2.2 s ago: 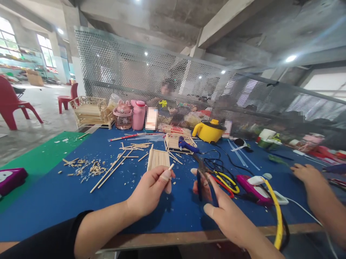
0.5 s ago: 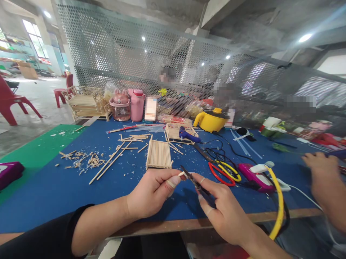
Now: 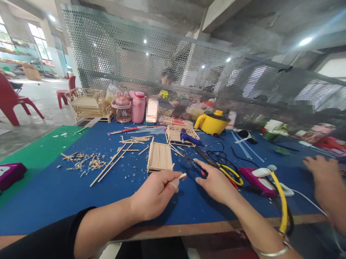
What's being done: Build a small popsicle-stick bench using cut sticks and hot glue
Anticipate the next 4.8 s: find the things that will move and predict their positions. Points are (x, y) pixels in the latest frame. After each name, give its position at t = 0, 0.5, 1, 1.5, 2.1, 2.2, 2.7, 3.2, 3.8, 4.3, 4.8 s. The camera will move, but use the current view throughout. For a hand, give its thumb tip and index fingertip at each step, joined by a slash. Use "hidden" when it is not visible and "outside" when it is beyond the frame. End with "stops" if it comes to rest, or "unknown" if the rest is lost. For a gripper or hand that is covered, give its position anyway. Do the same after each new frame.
dark blue-handled cutting pliers: (197, 167) hidden hidden hidden (190, 172) stops
short cut wooden stick: (182, 176) (174, 157) (165, 156) (162, 159) (163, 161) (163, 161) (163, 161) (163, 160) (163, 160) (163, 160) (165, 162)
blue hot glue gun: (189, 138) (189, 138) (189, 138) (189, 138) (189, 138) (189, 138) (189, 138) (189, 138) (188, 136) (199, 126) (201, 134)
left hand: (178, 179)/(188, 181) (164, 158)/(173, 146) (154, 155)/(156, 140) (151, 162)/(154, 156) (150, 160)/(154, 159) (150, 160)/(154, 159) (150, 161)/(153, 158) (150, 159)/(148, 142) (148, 155)/(152, 148) (145, 152)/(149, 145) (161, 164)/(164, 155)
right hand: (197, 175)/(195, 159) (178, 161)/(173, 161) (175, 157)/(172, 160) (174, 160)/(172, 164) (172, 166)/(169, 158) (173, 167)/(171, 159) (173, 165)/(169, 160) (200, 133)/(193, 134) (187, 139)/(188, 135) (198, 131)/(195, 131) unknown

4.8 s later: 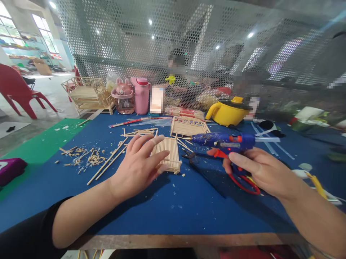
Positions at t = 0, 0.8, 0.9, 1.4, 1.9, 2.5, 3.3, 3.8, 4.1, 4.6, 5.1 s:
short cut wooden stick: (169, 162) (139, 135) (141, 136) (144, 139) (144, 140) (141, 138) (142, 138) (142, 138) (143, 138) (144, 143) (150, 147)
blue hot glue gun: (215, 127) (222, 160) (222, 159) (221, 158) (222, 158) (193, 159) (187, 160) (188, 159) (218, 117) (203, 123) (195, 123)
left hand: (164, 165)/(168, 154) (140, 141)/(143, 142) (142, 142)/(144, 144) (145, 145)/(147, 147) (145, 146)/(147, 149) (144, 141)/(147, 146) (145, 142)/(148, 147) (144, 142)/(148, 147) (144, 143)/(147, 145) (143, 145)/(147, 144) unknown

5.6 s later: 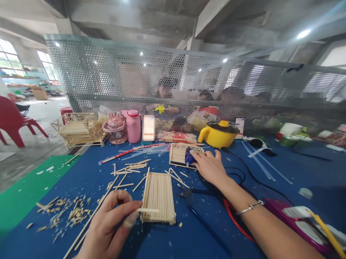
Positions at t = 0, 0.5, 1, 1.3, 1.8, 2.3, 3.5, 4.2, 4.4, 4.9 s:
short cut wooden stick: (146, 210) (164, 226) (165, 211) (159, 211) stops
blue hot glue gun: (190, 156) (196, 161) stops
left hand: (133, 212)/(143, 204) (142, 228)/(156, 220) (146, 232)/(137, 204) (142, 220)/(136, 211) (143, 216)/(139, 205) (141, 218)/(144, 205) (138, 216)/(144, 206) (139, 217)/(144, 201) (139, 217)/(144, 201) (139, 220)/(140, 193)
right hand: (199, 161)/(193, 152) (176, 231)/(174, 228) (181, 213)/(181, 219) (176, 211)/(175, 217) (173, 211)/(172, 215) (172, 213)/(172, 214) (174, 216)/(172, 217) (174, 217)/(172, 217) (174, 218)/(172, 218) (177, 219)/(171, 210)

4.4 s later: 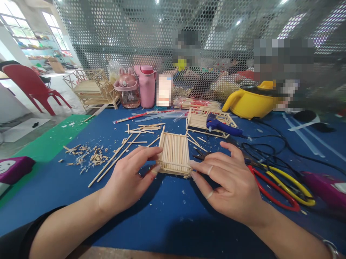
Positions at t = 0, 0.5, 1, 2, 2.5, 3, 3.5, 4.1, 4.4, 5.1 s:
left hand: (155, 165)/(160, 151) (155, 167)/(157, 140) (105, 181)/(93, 131) (142, 160)/(119, 125) (138, 144)/(127, 112) (140, 131)/(138, 109) (141, 147)/(148, 136) (146, 151)/(149, 144) (148, 157)/(152, 151) (157, 170)/(155, 167)
right hand: (194, 169)/(193, 169) (198, 171)/(192, 161) (221, 151)/(212, 145) (230, 139)/(224, 124) (231, 140)/(221, 128) (233, 131)/(227, 127) (213, 135)/(209, 136) (195, 166)/(190, 162) (198, 161)/(193, 159) (204, 155)/(195, 150)

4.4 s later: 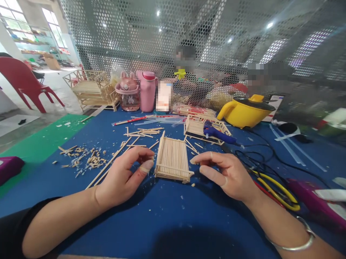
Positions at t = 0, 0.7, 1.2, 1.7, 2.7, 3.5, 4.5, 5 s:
partly built wooden stick bench: (172, 159) (172, 158) (169, 155) (168, 153) (170, 172) stops
longer thin wooden stick: hidden hidden hidden hidden (197, 147) (202, 144) (207, 198) (220, 185)
left hand: (149, 161)/(153, 156) (157, 174)/(154, 171) (150, 165)/(150, 165) (148, 162)/(152, 161) (145, 158)/(151, 160) (131, 148)/(140, 141) (137, 151)/(144, 145) (135, 144)/(140, 137)
right hand: (198, 166)/(192, 164) (202, 160)/(194, 155) (205, 168)/(207, 160) (197, 154)/(187, 133) (218, 162)/(210, 147) (212, 154)/(207, 153) (212, 217)/(220, 210) (231, 216)/(227, 199)

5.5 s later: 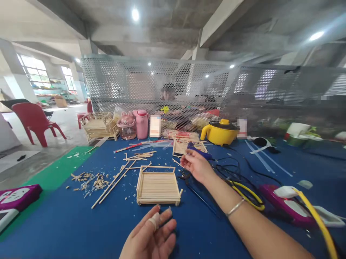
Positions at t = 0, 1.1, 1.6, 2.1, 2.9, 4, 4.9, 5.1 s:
partly built wooden stick bench: (158, 186) (153, 182) (153, 182) (151, 179) stops
longer thin wooden stick: (184, 158) (168, 162) (169, 161) (159, 185) (158, 188) (158, 187) (157, 190) (158, 191)
right hand: (184, 153)/(186, 150) (177, 169)/(174, 164) (179, 166)/(176, 164) (176, 182)/(172, 183) (173, 186)/(170, 185) (170, 184)/(165, 183) (171, 189)/(169, 189) (172, 190)/(172, 190)

